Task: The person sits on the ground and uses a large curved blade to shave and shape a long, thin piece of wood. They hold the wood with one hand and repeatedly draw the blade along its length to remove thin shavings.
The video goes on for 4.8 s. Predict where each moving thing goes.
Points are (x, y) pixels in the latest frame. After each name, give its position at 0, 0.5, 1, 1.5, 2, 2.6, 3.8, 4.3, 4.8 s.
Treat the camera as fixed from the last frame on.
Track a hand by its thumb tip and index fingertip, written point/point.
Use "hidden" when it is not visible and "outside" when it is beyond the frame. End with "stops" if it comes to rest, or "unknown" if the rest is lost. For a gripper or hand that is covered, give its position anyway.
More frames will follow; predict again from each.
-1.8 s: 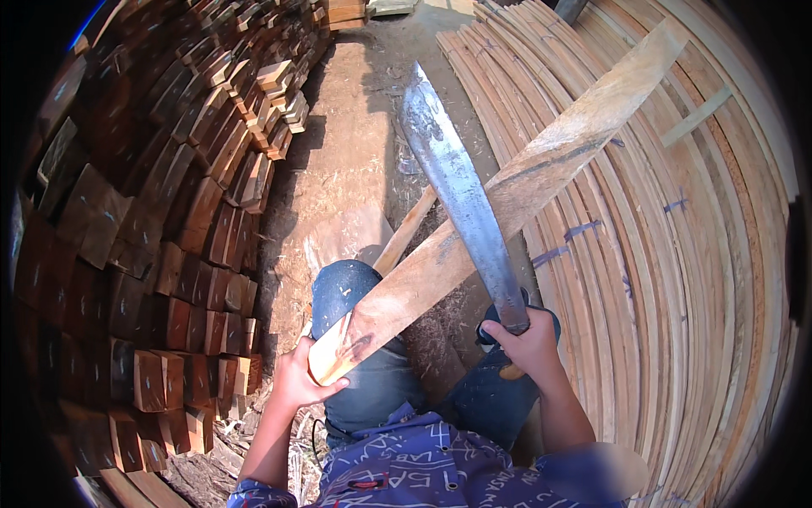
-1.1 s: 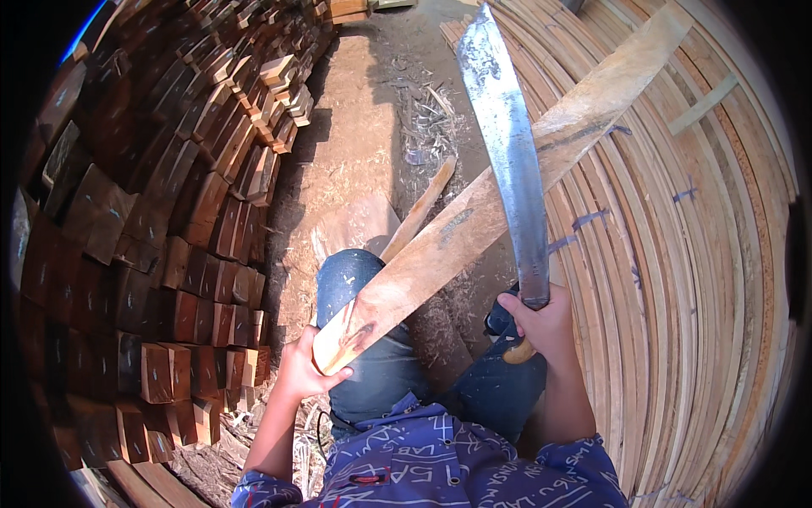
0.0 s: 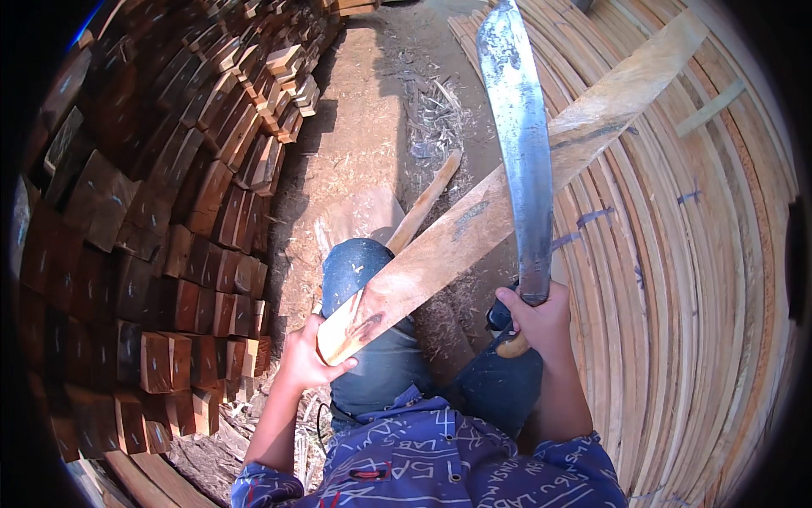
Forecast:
machete with wooden handle: (530, 178) (514, 189) (395, 254) (381, 283) (406, 298) (449, 258) (515, 250) (627, 205) (524, 209)
long thin wooden plank: (492, 206) (483, 210) (493, 209) (496, 219) (517, 203) (536, 175) (526, 216) (518, 193) (476, 224)
left hand: (357, 361)/(327, 334) (357, 361)/(326, 333) (356, 359)/(325, 332) (361, 358)/(328, 332) (359, 356)/(327, 332) (363, 355)/(330, 329) (362, 357)/(330, 331) (363, 356)/(328, 330) (348, 372)/(317, 355)
right hand: (495, 298)/(505, 297) (491, 305)/(502, 309) (459, 336)/(475, 332) (437, 353)/(453, 351) (467, 374)/(469, 361) (534, 295)/(541, 290) (610, 268)/(618, 260) (604, 285)/(604, 305) (451, 269)/(472, 281)

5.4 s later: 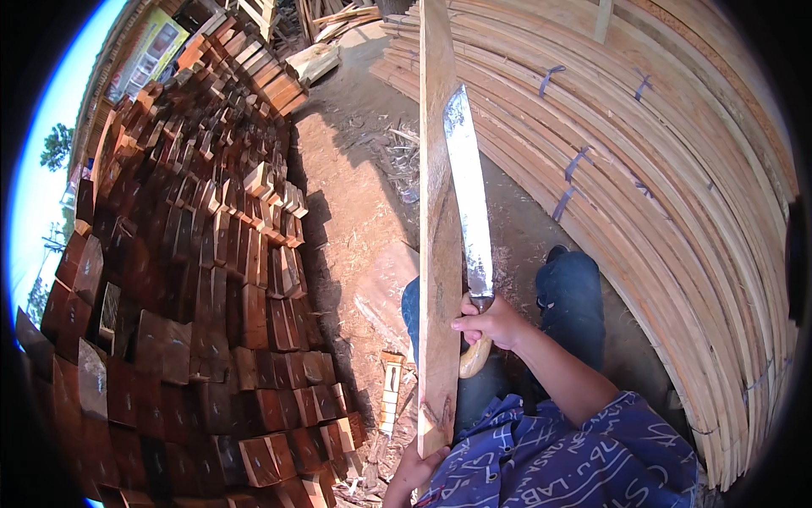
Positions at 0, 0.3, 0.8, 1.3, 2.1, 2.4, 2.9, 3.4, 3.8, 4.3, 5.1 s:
machete with wooden handle: (475, 226) (452, 229) (538, 229) (432, 302) (441, 291) (427, 287) (468, 139) (480, 162) (493, 162) (492, 164) (443, 242)
long thin wooden plank: (440, 235) (425, 236) (466, 248) (463, 241) (470, 237) (462, 240) (469, 224) (470, 226) (467, 227) (463, 230) (414, 272)
left hand: (448, 448)/(440, 438) (445, 452)/(443, 445) (451, 452)/(449, 443) (451, 449)/(448, 439) (445, 446)/(409, 438) (450, 445)/(411, 437) (434, 439)/(402, 428) (420, 434)/(392, 431) (417, 433)/(391, 427) (414, 432)/(389, 426) (364, 473)/(336, 471)
right hand: (453, 325)/(477, 313) (445, 327)/(466, 316) (540, 326)/(552, 317) (508, 336)/(517, 325) (507, 320)/(520, 315) (506, 325)/(517, 315) (534, 221)/(555, 228) (538, 231)/(554, 232) (521, 245)/(536, 248) (521, 248)/(537, 252) (475, 296)/(490, 292)

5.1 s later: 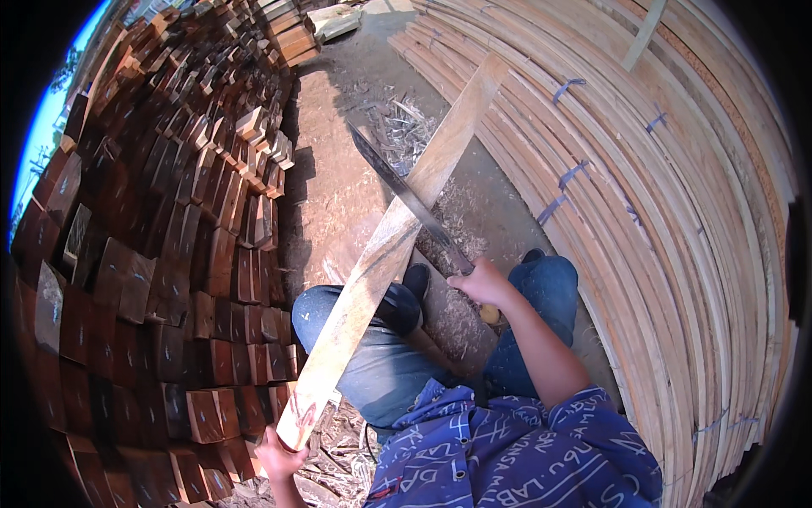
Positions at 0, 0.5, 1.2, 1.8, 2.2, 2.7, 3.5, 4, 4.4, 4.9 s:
machete with wooden handle: (426, 220) (433, 276) (433, 293) (433, 285) (392, 285) (382, 282) (368, 286) (365, 296) (389, 272) (386, 273)
long thin wooden plank: (391, 244) (374, 301) (383, 311) (371, 306) (383, 309) (394, 315) (393, 320) (387, 323) (401, 307) (397, 311)
left hand: (307, 442)/(279, 436) (229, 445)/(208, 423) (274, 396)/(248, 371) (263, 393)/(232, 358) (274, 415)/(237, 376) (305, 424)/(244, 392) (298, 424)/(249, 392) (294, 419)/(248, 390) (297, 417)/(238, 391) (293, 417)/(251, 391)
right hand: (448, 279)/(464, 279) (445, 321)/(457, 322) (445, 334)/(454, 338) (451, 326)/(462, 329) (448, 325)/(460, 324) (439, 330)/(450, 331) (435, 334)/(444, 332) (445, 335)/(454, 328) (444, 322)/(454, 326) (446, 319)/(453, 316)

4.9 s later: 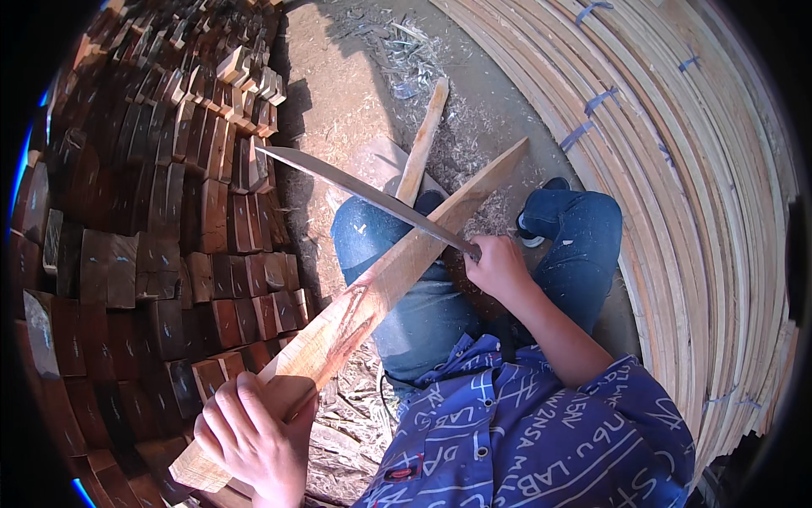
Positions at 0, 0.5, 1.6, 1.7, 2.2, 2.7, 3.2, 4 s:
machete with wooden handle: (393, 207) (391, 211) (420, 195) (388, 207) (383, 217) (387, 221) (404, 210) (399, 208)
long thin wooden plank: (409, 257) (396, 268) (422, 246) (416, 252) (411, 249) (407, 250) (413, 246) (411, 244)
left hand: (298, 395)/(243, 380) (310, 386)/(252, 369) (293, 398)/(239, 375) (295, 403)/(239, 387) (274, 413)/(224, 385) (275, 410)/(223, 385) (276, 411)/(220, 387) (293, 392)/(218, 382)

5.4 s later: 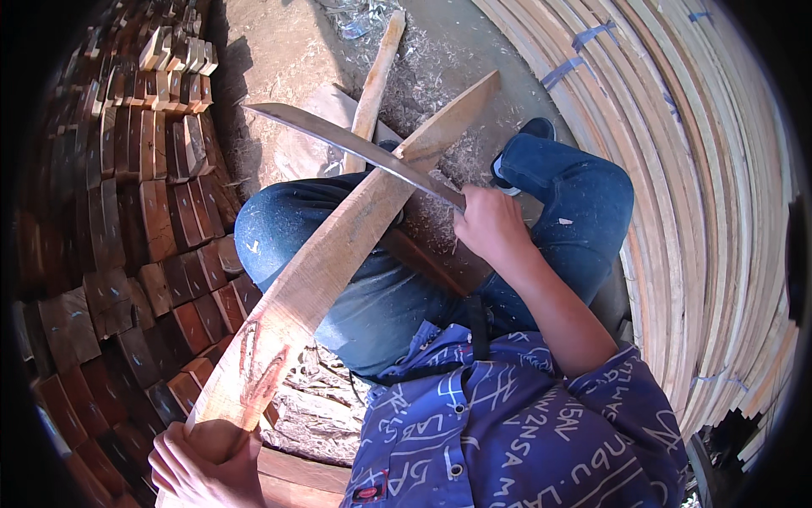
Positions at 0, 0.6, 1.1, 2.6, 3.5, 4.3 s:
machete with wooden handle: (383, 159) (407, 156) (327, 166) (388, 150) (350, 154) (403, 148)
long thin wooden plank: (358, 224) (345, 234) (338, 238) (341, 233) (333, 235) (327, 242)
left hand: (246, 431)/(180, 435) (239, 435)/(180, 421) (232, 434)/(176, 423) (227, 430)/(174, 420) (224, 424)/(173, 413) (239, 408)/(177, 393)
right hand: (450, 219)/(459, 211) (425, 224)/(440, 229) (424, 232)/(441, 226) (436, 210)/(452, 213) (424, 218)/(436, 212) (420, 215)/(441, 216)

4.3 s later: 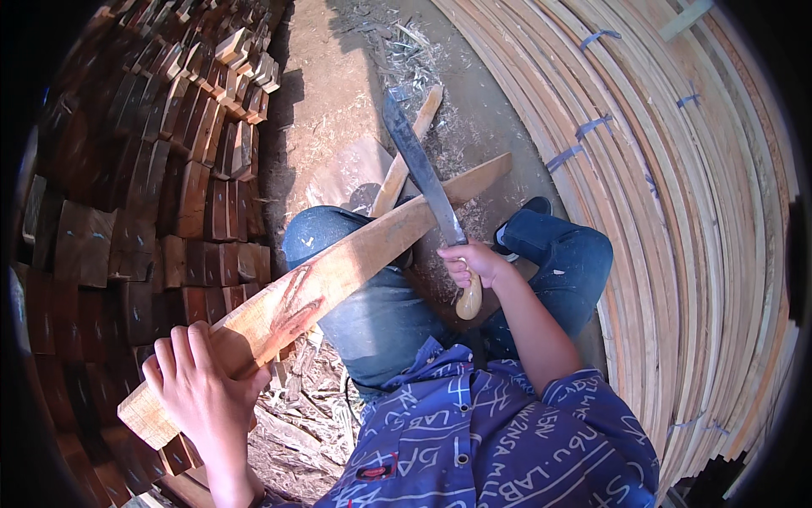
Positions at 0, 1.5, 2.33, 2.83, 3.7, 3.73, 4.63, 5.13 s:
machete with wooden handle: (436, 197) (523, 152) (585, 143) (616, 160) (382, 237) (377, 250) (409, 222) (474, 72)
long thin wooden plank: (383, 241) (397, 232) (455, 229) (516, 195) (484, 214) (481, 212) (467, 167) (471, 151)
left hand: (252, 373)/(200, 334) (295, 401)/(252, 406) (352, 400)/(316, 382) (396, 354)/(391, 330) (384, 384)/(374, 376) (383, 383)/(373, 375) (387, 369)/(378, 355) (390, 370)/(378, 359)
right hand: (440, 253)/(457, 256) (489, 158)/(478, 162) (533, 149)/(543, 164) (549, 184)/(549, 160) (500, 266)/(513, 260) (499, 267)/(508, 258) (517, 222)/(523, 209) (582, 146)/(590, 136)

